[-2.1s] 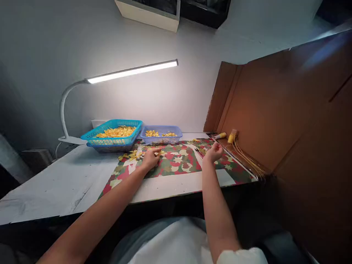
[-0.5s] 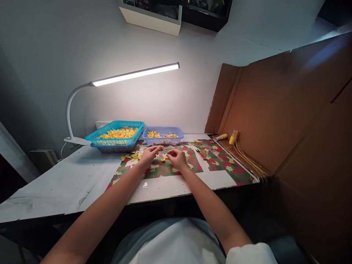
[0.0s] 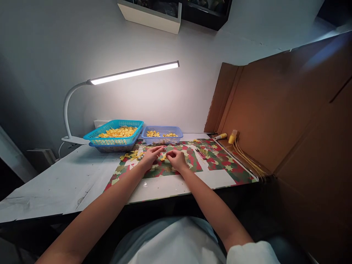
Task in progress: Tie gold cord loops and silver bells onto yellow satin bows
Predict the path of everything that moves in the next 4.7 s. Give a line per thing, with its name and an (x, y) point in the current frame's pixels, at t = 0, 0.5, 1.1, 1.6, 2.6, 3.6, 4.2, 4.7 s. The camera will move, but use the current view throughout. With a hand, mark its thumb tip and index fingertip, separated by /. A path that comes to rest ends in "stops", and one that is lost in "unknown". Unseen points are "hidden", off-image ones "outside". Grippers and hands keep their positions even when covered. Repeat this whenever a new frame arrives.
small silver bell: (164, 148) (164, 150) (164, 150) (166, 152) hidden (175, 161) stops
thin gold cord: (166, 153) (166, 153) (166, 153) (167, 153) (172, 149) (170, 153) stops
left hand: (164, 148)/(165, 148) (165, 148)/(166, 149) (165, 148)/(166, 149) (167, 152)/(167, 151) (165, 158)/(162, 160) (169, 153)/(167, 158) stops
right hand: (167, 156)/(165, 156) (167, 155)/(166, 156) (168, 155)/(166, 155) (167, 154)/(167, 155) (175, 146)/(173, 147) (172, 150)/(171, 155) (172, 154)/(173, 159) (171, 154)/(172, 158)

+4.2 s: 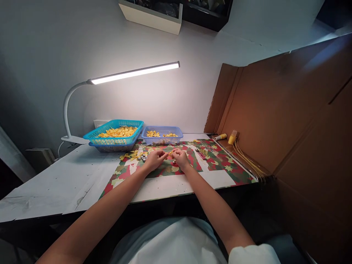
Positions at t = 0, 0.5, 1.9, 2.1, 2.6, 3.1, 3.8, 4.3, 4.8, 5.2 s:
right hand: (172, 154)/(173, 159) (171, 154)/(173, 159) (171, 154)/(173, 159) (171, 154)/(173, 159) (169, 154)/(168, 158) (169, 159)/(168, 160) (172, 155)/(171, 156) (167, 157)/(169, 151) (168, 155)/(170, 155) (169, 152)/(169, 154)

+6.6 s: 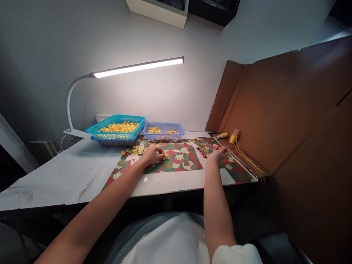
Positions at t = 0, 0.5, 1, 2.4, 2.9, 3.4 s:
left hand: (162, 155)/(164, 157) (166, 152)/(162, 154) (167, 149)/(165, 144) (169, 149)/(170, 151) (170, 157)/(171, 151) (171, 159)/(171, 153)

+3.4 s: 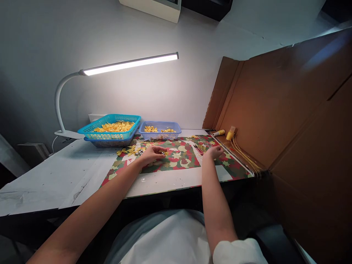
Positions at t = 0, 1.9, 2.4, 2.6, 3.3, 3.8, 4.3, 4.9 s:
yellow satin bow: (164, 153) (170, 184) (174, 182) (174, 181) (173, 179) (173, 178) (173, 178) (172, 174)
thin gold cord: (187, 152) hidden hidden hidden (171, 169) (170, 167) (168, 162) (166, 160)
left hand: (168, 157)/(168, 152) (165, 184)/(170, 187) (169, 182)/(174, 182) (171, 184)/(174, 181) (171, 182)/(173, 183) (171, 181)/(173, 183) (171, 181)/(173, 181) (170, 181)/(172, 172)

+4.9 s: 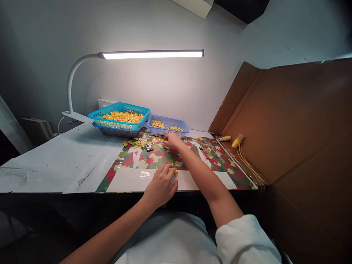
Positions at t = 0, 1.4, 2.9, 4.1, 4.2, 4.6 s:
left hand: (175, 180)/(178, 171) (141, 125)/(142, 131) (168, 145)/(166, 148) (171, 145)/(165, 148) (171, 145)/(165, 148) (171, 145)/(162, 146)
right hand: (164, 142)/(163, 143) (163, 131)/(160, 129) (174, 147)/(175, 151) (175, 146)/(171, 147) (174, 146)/(171, 148) (172, 146)/(172, 148)

